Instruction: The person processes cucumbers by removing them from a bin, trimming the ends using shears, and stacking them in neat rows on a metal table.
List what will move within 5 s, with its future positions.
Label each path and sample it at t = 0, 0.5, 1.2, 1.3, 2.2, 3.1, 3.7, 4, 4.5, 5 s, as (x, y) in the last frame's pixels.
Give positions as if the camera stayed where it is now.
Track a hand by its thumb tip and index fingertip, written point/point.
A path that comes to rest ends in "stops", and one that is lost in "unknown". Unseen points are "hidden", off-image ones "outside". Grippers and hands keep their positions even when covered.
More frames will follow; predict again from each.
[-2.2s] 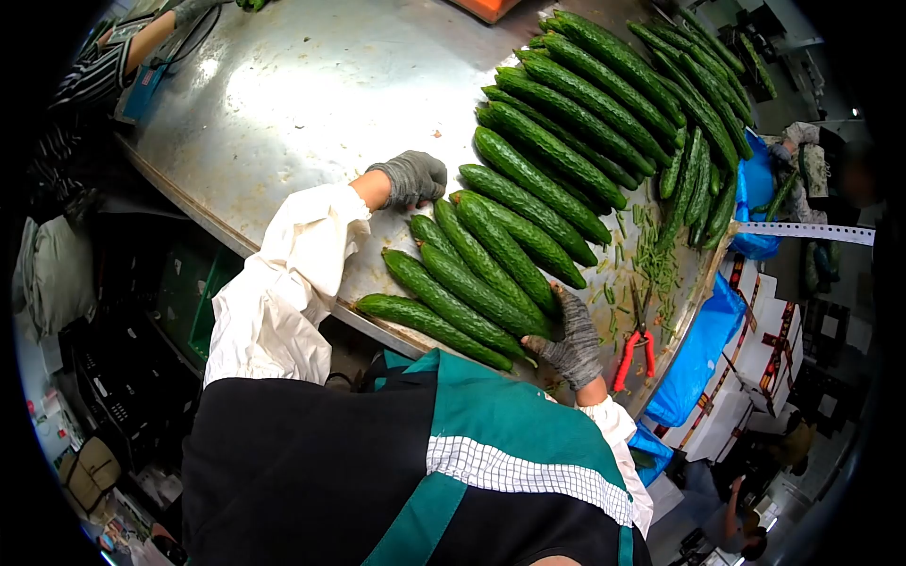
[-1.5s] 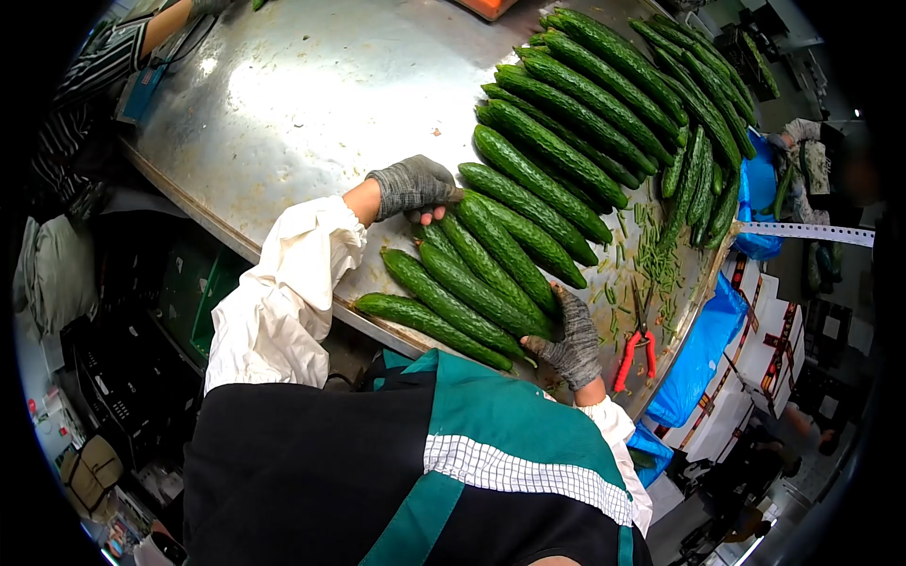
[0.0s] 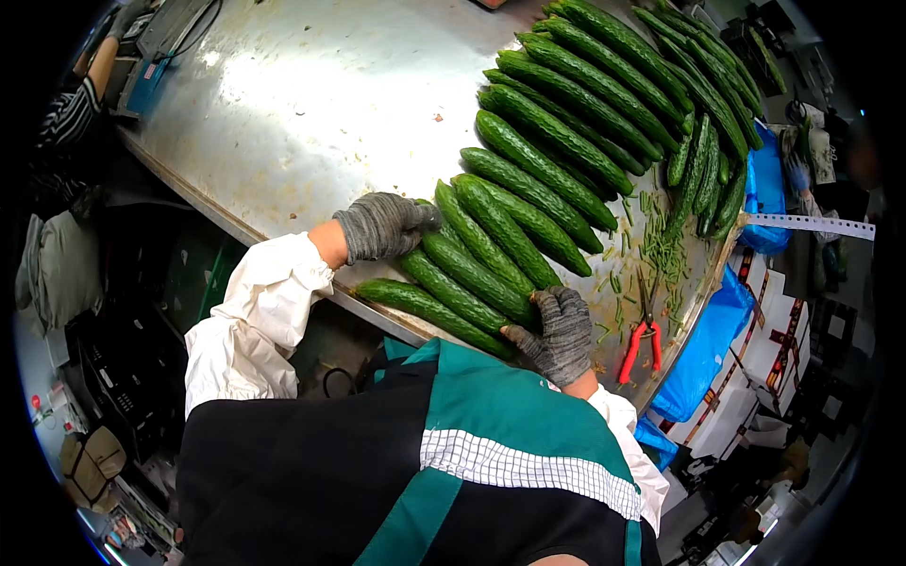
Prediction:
long green cucumber: (480, 280) (481, 278) (489, 268) (492, 262) (467, 255) (476, 247) stops
left hand: (417, 239)/(435, 224) (415, 240)/(429, 225) (419, 227)/(422, 218) (409, 216)/(408, 213) (379, 242)/(386, 226) (374, 242)/(377, 242) (348, 239)/(348, 244) (351, 279)/(351, 278) (353, 296)/(353, 283) (354, 288)/(348, 288)
right hand: (513, 333)/(537, 296) (519, 323)/(535, 299) (534, 315)/(540, 297) (536, 310)/(543, 295) (498, 343)/(515, 295) (497, 336)/(502, 300) (497, 337)/(504, 300) (489, 351)/(483, 319) (493, 359)/(487, 323) (488, 354)/(486, 321)

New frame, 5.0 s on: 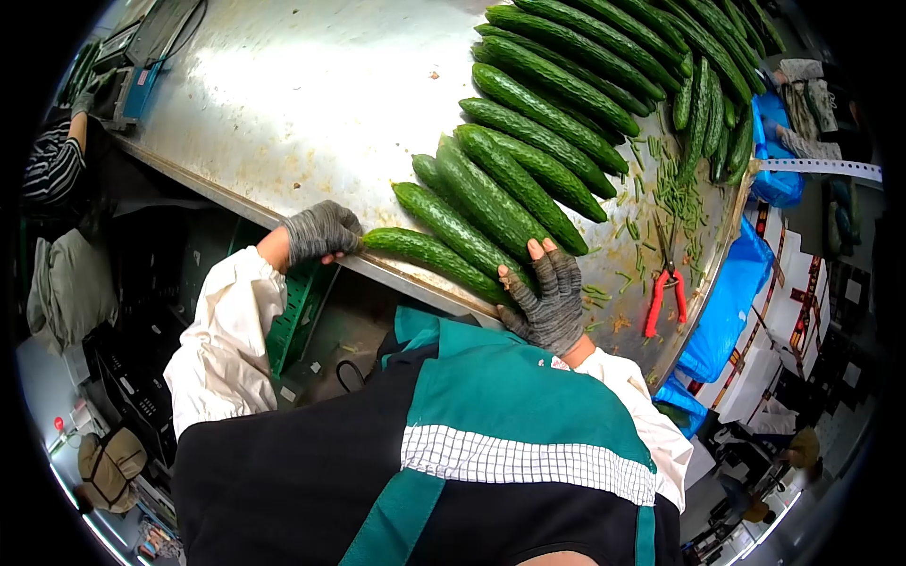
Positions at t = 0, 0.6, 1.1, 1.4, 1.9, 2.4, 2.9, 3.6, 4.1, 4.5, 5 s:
long green cucumber: (486, 202) (486, 202) (486, 202) (486, 202) (486, 202) (475, 213) (464, 209) (504, 206) (539, 213) (674, 327) (743, 389)
left hand: (362, 248)/(356, 250) (355, 242)/(352, 247) (570, 231)/(563, 231) (681, 276)/(690, 271) (706, 265)/(705, 245) (570, 272)/(571, 244) (566, 272)/(559, 250) (576, 271)/(589, 249) (604, 263)/(626, 245) (721, 384)/(745, 349) (638, 291)/(647, 267)
right hand: (506, 307)/(502, 269) (550, 309)/(574, 268) (642, 338)/(650, 334) (637, 346)/(656, 337) (632, 312)/(667, 294) (645, 321)/(668, 310) (647, 320)/(664, 310) (648, 320)/(663, 313) (655, 320)/(672, 310) (655, 356)/(679, 297) (732, 381)/(724, 381)

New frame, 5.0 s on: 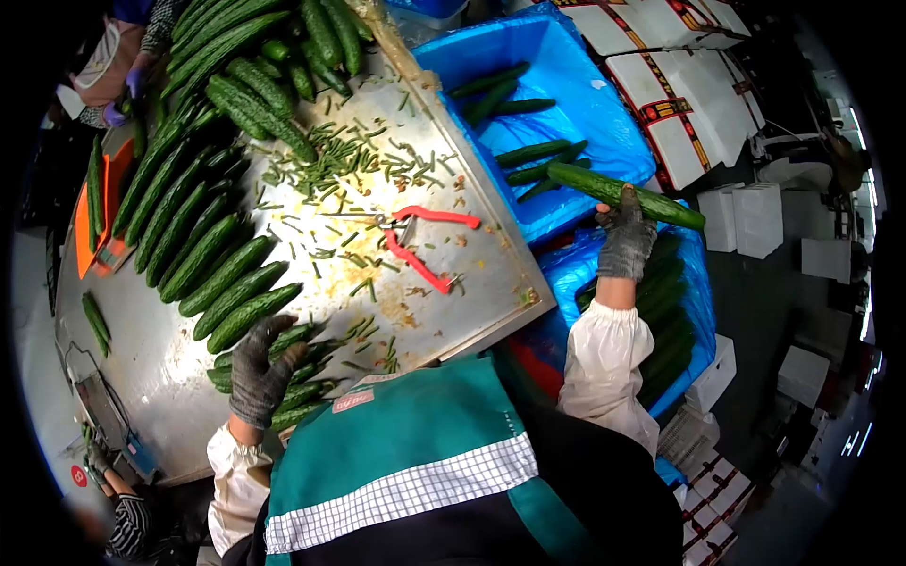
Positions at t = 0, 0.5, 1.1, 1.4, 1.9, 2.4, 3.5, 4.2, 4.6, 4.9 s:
long green cucumber: (626, 195) (548, 120) (531, 101) stops
dark green cucumber: (541, 173) (541, 173) (541, 173) (541, 173) (527, 144) (564, 109) stops
dark green cucumber: (490, 102) (490, 102) (490, 102) (490, 102) (490, 102) (490, 102) (490, 102) (488, 82) (501, 81) (500, 87)
left hand: (301, 349)/(291, 321) (273, 374)/(262, 355) (274, 358)/(266, 335) (270, 347)/(261, 324) (274, 341)/(269, 316) (276, 330)/(272, 305) (279, 323)/(274, 302) (276, 322)/(272, 301) stops
right hand: (629, 181)/(627, 187) (565, 113)/(561, 127) (542, 112)/(541, 127) (547, 141)/(549, 134) (537, 143)/(527, 137) (541, 170)/(528, 159) (489, 138)/(481, 131) (465, 96)/(457, 87) (487, 88)/(481, 77) (483, 100)/(484, 84)

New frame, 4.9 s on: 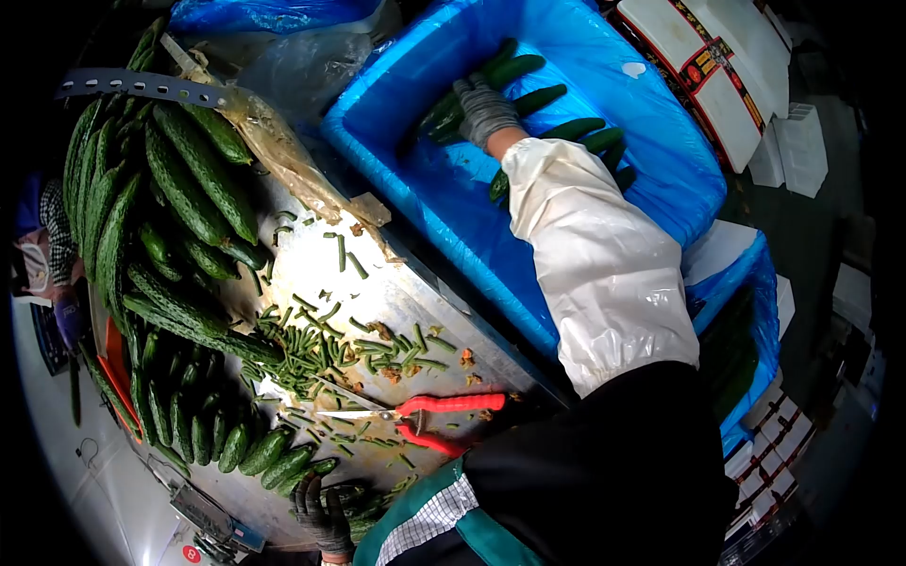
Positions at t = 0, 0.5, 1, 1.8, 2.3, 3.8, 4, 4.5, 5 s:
red-handled shears: (395, 413) (395, 413) (395, 413) (395, 413) (395, 413) (432, 503) (423, 502) (415, 502) (414, 502)
long green cucumber: (331, 492) (331, 492) (331, 492) (331, 492) (331, 492) (328, 504) (328, 509) (328, 515) (328, 524)
dark green cucumber: (534, 102) (529, 117) (506, 104) (492, 114) (492, 114) hidden hidden hidden hidden
left hand: (330, 493)/(318, 481) (329, 492)/(316, 480) (329, 488)/(317, 476) (321, 506)/(302, 495) (333, 526)/(314, 521) (352, 491)/(333, 481) stops
right hand: (466, 121)/(460, 93) (508, 121)/(472, 95) (478, 108)/(486, 126) (521, 115)/(522, 130) (464, 463)/(467, 431) (473, 520)/(458, 493) (465, 520)/(451, 495) (454, 521)/(442, 498) (448, 521)/(439, 498)

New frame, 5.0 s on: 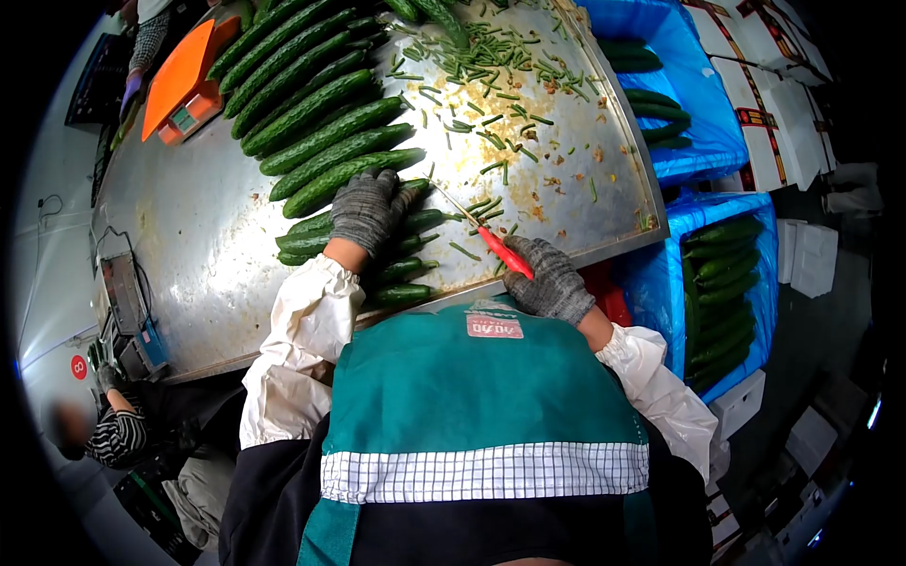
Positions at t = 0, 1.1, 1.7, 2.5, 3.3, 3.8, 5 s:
red-handled shears: (481, 229) (501, 265) (497, 225) (539, 217) (545, 225) (540, 224) (507, 210)
long green cucumber: (362, 205) (351, 204) (351, 204) (337, 196) (333, 144) stops
long green cucumber: (405, 225) (366, 233) (366, 215) (351, 210) (357, 203) stops
pair of green cucumbers: (392, 260) (392, 260) (392, 260) (392, 260) (392, 260) (352, 265) (343, 187)
left hand: (418, 191)/(390, 182) (409, 229)/(403, 206) (367, 232)/(355, 204) (352, 218)/(330, 188) (378, 309)/(377, 248) (377, 281)/(376, 229) (376, 196)/(347, 143)
right hand: (506, 272)/(509, 239) (533, 303)/(523, 297) (522, 273)/(519, 262) (557, 268)/(554, 243) (561, 276)/(561, 250) (558, 277)/(559, 245) (530, 267)/(530, 219)

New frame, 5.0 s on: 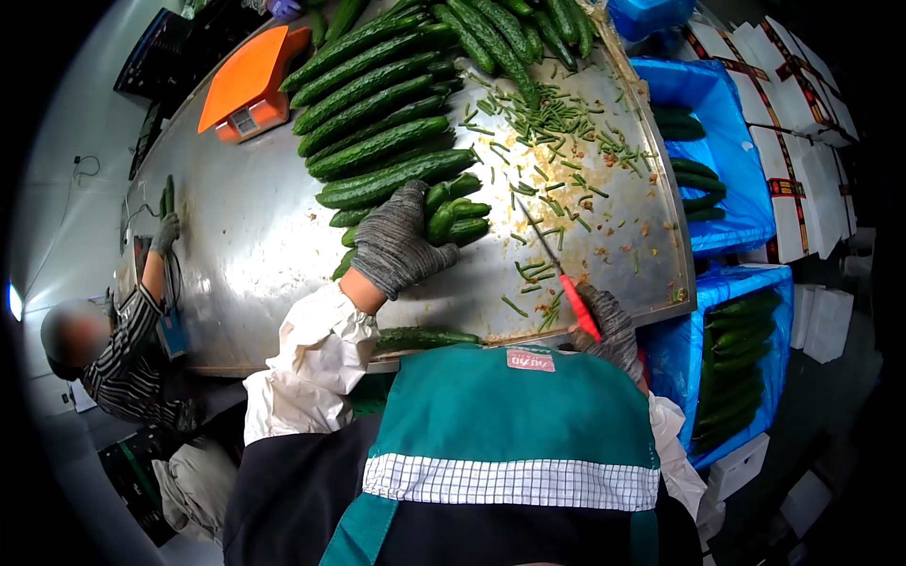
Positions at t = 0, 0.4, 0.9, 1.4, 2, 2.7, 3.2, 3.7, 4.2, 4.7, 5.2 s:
red-handled shears: (563, 277) (552, 275) (548, 274) (559, 269) (553, 264) (623, 209) (614, 211) (613, 209) (602, 222) (558, 266) (557, 269)
long green cucumber: (418, 338) (418, 338) (418, 338) (418, 338) (418, 338) (418, 338) (418, 338) (418, 338) (401, 308) (431, 278) (437, 272)
pair of green cucumbers: (418, 233) (428, 221) (431, 221) (432, 221) (436, 222) (386, 137) (390, 144) (378, 153) stops
left hand: (449, 249)/(427, 193) (487, 231)/(453, 184) (491, 232)/(464, 183) (490, 234)/(464, 184) (494, 243)/(480, 188) (406, 151)/(399, 109) (421, 155)/(423, 103) (424, 338)/(424, 284) (416, 322)/(400, 292) (438, 274)/(440, 267) (448, 274)/(450, 260)
right hand: (575, 330)/(581, 288) (570, 327)/(577, 283) (566, 322)/(570, 285) (576, 319)/(582, 280) (569, 312)/(575, 276) (628, 254)/(640, 221) (618, 248)/(630, 215) (610, 252)/(623, 219) (607, 267)/(615, 231) (582, 317)/(583, 270) (580, 314)/(581, 274)

